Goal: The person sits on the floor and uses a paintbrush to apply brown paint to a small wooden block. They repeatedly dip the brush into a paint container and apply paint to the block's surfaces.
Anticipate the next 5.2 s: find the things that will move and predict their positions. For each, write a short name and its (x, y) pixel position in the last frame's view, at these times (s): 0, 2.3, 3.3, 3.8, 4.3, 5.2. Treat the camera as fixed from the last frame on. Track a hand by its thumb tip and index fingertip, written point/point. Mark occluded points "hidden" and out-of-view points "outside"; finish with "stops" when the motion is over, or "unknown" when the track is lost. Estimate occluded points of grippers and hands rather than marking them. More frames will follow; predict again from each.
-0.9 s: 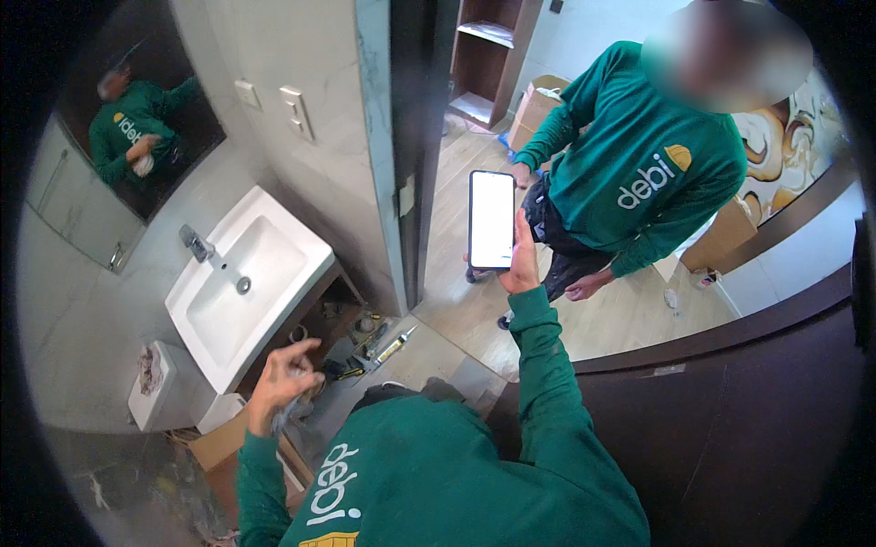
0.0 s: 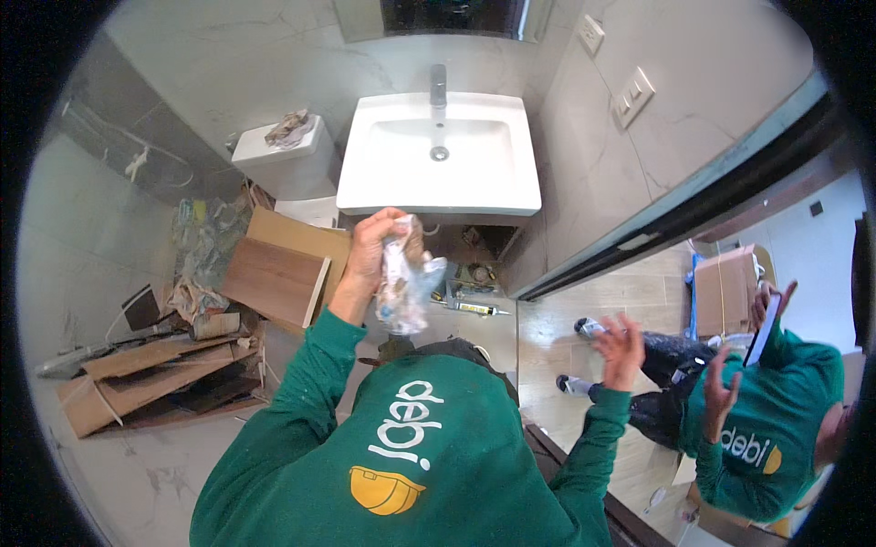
stained white rag: (404, 278) (240, 288) (307, 292) (473, 305) (485, 351) (524, 343)
left hand: (401, 228)/(409, 221) (234, 280)/(241, 273) (299, 264)/(297, 262) (406, 299)/(415, 303) (344, 361)/(344, 359) (398, 283)/(393, 276)
right hand: (638, 325)/(619, 314) (430, 329)/(439, 327) (470, 319)/(471, 312) (471, 315)/(482, 299) (479, 349)/(492, 348) (522, 342)/(535, 342)

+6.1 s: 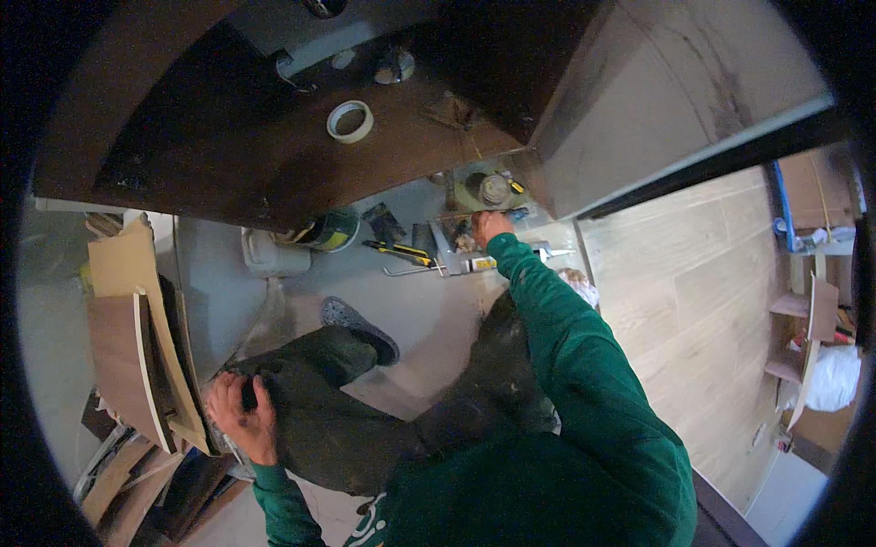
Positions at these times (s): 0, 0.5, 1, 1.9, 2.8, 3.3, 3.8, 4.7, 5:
wooden-handled paintbrush: (463, 216) (454, 222) (413, 208) (555, 227) (564, 242) (607, 238) (419, 345) (570, 287) (595, 241)
small square wooden block with taped edges: (450, 109) (450, 109) (450, 109) (450, 109) (453, 111) (440, 122) (348, 211) (348, 212) (373, 238)
thin wooden stirring stick: (469, 137) (469, 137) (469, 137) (469, 137) (471, 141) (457, 161) (334, 258) (423, 231) (480, 205)
left hand: (252, 383)/(239, 380) (254, 398)/(244, 398) (240, 366)/(228, 366) (403, 177)/(393, 166) (469, 136)/(421, 97) (455, 153)/(404, 104) (386, 238)/(317, 167) (385, 239)/(327, 163) (387, 269)/(364, 163)
right hand: (476, 224)/(481, 222) (456, 217)/(458, 219) (427, 221)/(425, 208) (572, 229)/(562, 226) (591, 245)/(577, 245) (581, 223)/(558, 225) (397, 305)/(376, 289) (521, 235)/(505, 216) (586, 186)/(562, 183)

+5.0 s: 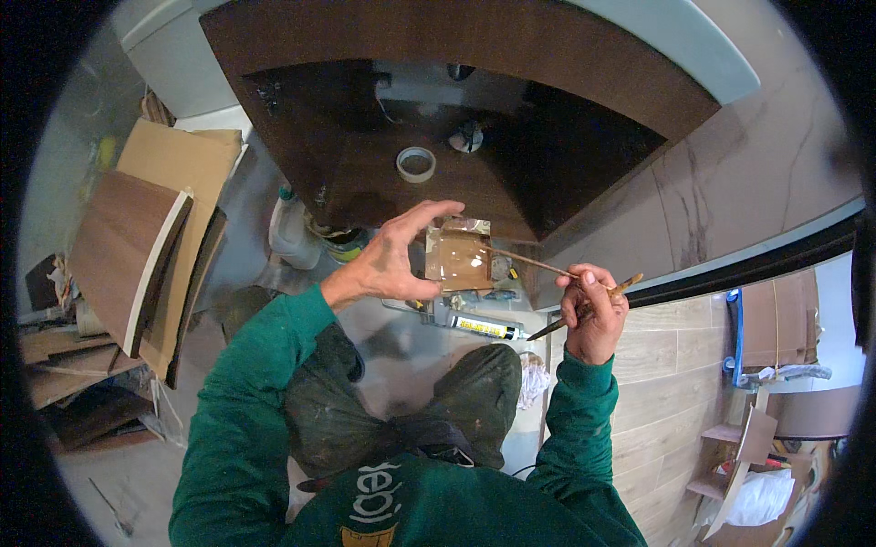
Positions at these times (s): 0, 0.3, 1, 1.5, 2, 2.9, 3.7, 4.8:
wooden-handled paintbrush: (589, 305) (592, 311) (586, 313) (588, 316) (560, 317) (511, 323) (456, 301) (425, 252)
small square wooden block with taped edges: (458, 254) (457, 252) (458, 251) (459, 250) (446, 236) (423, 238) (455, 280) (416, 312)
thin wooden stirring stick: (531, 261) (535, 267) (535, 273) (532, 275) (530, 303) (481, 296) hidden hidden
left hand: (436, 284)/(457, 204) (433, 283)/(453, 200) (431, 285)/(453, 203) (431, 275)/(449, 198) (416, 268)/(426, 186) (393, 275)/(396, 196) (428, 305)/(437, 233) (382, 345)/(400, 272)
right hand: (590, 273)/(576, 268) (593, 282)/(581, 276) (592, 275)/(575, 277) (581, 289)/(570, 280) (547, 314)/(542, 306) (486, 316)/(488, 298) (459, 282)/(442, 295) (444, 266)/(452, 258)

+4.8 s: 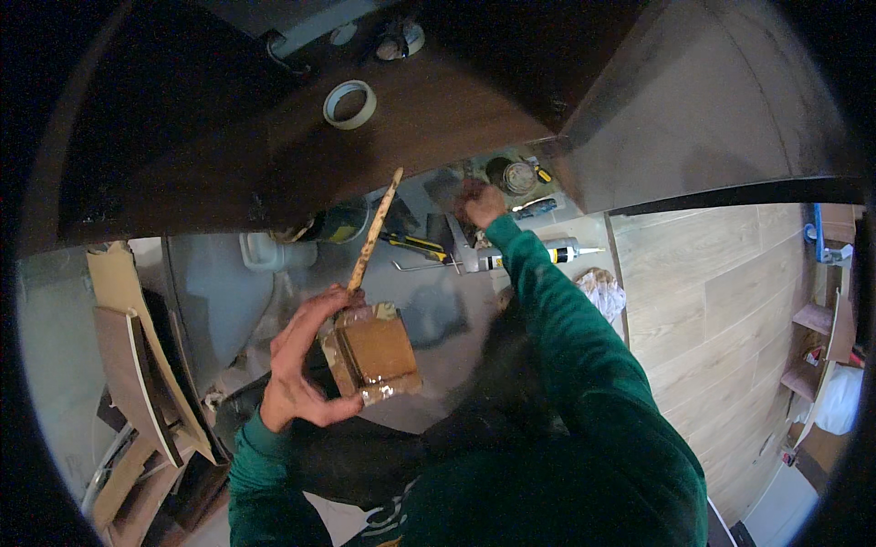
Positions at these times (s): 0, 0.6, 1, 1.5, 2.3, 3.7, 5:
wooden-handled paintbrush: (370, 243) (328, 242) (331, 240) (336, 234) (343, 238) (348, 223) (255, 163)
small square wooden block with taped edges: (372, 354) (340, 363) (340, 360) (347, 357) (359, 355) (362, 337) (312, 288)
left hand: (360, 394)/(340, 295) (341, 405)/(299, 305) (343, 402)/(302, 302) (347, 399)/(305, 299) (356, 400)/(316, 304) (360, 378)/(319, 283) (314, 332)/(249, 221)
right hand: (451, 201)/(460, 186) (419, 191)/(424, 180) (432, 192)/(446, 179) (462, 191)/(470, 190) (500, 135)/(513, 128) (501, 140)/(523, 133) (479, 282)/(487, 262)

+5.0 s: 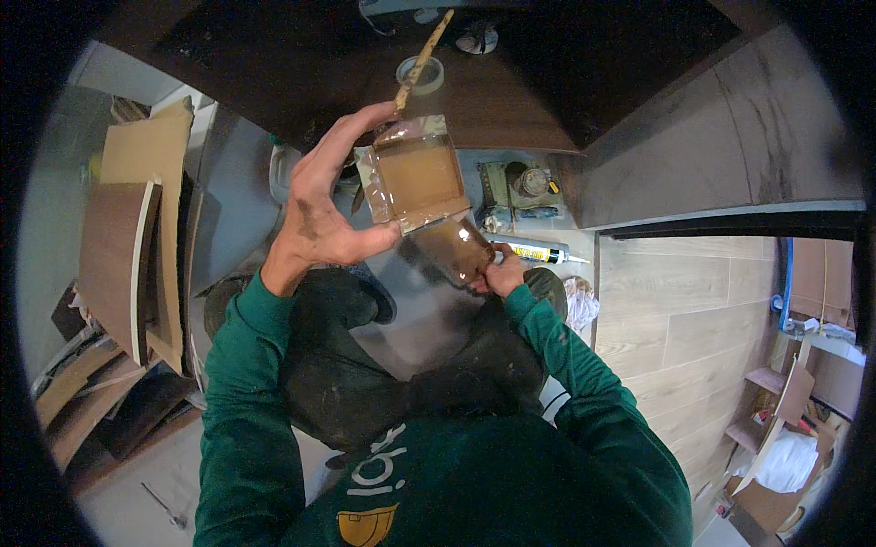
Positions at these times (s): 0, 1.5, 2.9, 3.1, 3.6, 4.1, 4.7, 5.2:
wooden-handled paintbrush: (419, 68) (497, 128) (436, 267) (439, 264) (441, 264) (448, 260) (475, 257) (471, 253)
small square wooden block with taped edges: (415, 175) (435, 232) (381, 149) (390, 150) (382, 137) (281, 277) (341, 264) (360, 256)
plastic container of brown paint: (453, 249) (421, 271) stops
left hand: (391, 217)/(390, 105) (412, 270)/(418, 166) (380, 187)/(354, 94) (386, 185)/(365, 92) (381, 170)/(356, 81) (304, 300)/(240, 248) (355, 286)/(318, 245) (369, 281)/(342, 235)
right hand: (478, 261)/(487, 247) (493, 139)/(483, 143) (427, 264)/(435, 260) (430, 261)/(438, 257) (432, 254)/(438, 252) (454, 243)/(448, 250) (496, 248)/(484, 251) (504, 245)/(494, 246)

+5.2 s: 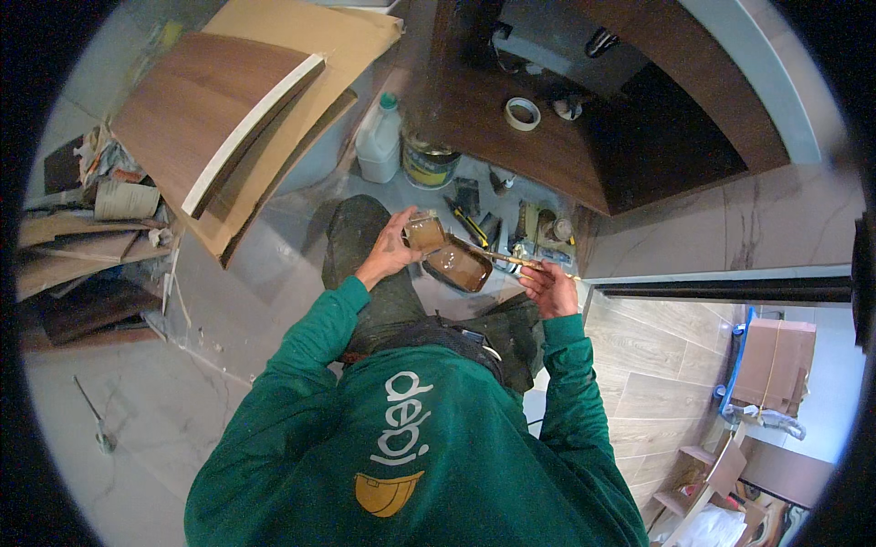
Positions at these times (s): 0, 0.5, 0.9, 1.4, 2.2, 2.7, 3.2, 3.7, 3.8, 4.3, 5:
wooden-handled paintbrush: (517, 261) (524, 253) (534, 253) (531, 256) (541, 259) (476, 254) (481, 273) (512, 270) (512, 269) (516, 265) (524, 263)
small square wooden block with taped edges: (423, 231) (450, 242) (452, 234) (453, 231) (448, 223) (393, 228) (393, 229) (420, 237) (427, 243) (457, 251) (459, 246)
left hand: (422, 256)/(413, 207) (434, 265)/(447, 211) (437, 259)/(450, 203) (437, 253)/(452, 200) (436, 246)/(447, 188) (387, 257)/(380, 194) (393, 256)/(382, 199) (415, 255)/(417, 212) (420, 261)/(424, 218) (443, 273)/(456, 223) (443, 268)/(459, 217)
right hand: (548, 262)/(536, 262) (549, 251)/(533, 251) (563, 252)/(549, 249) (555, 260)/(544, 249) (569, 270)/(560, 262) (473, 256)/(475, 251) (486, 266)/(480, 267) (531, 263)/(523, 267) (537, 264)/(529, 268) (546, 263)/(535, 265) (549, 265)/(541, 260)

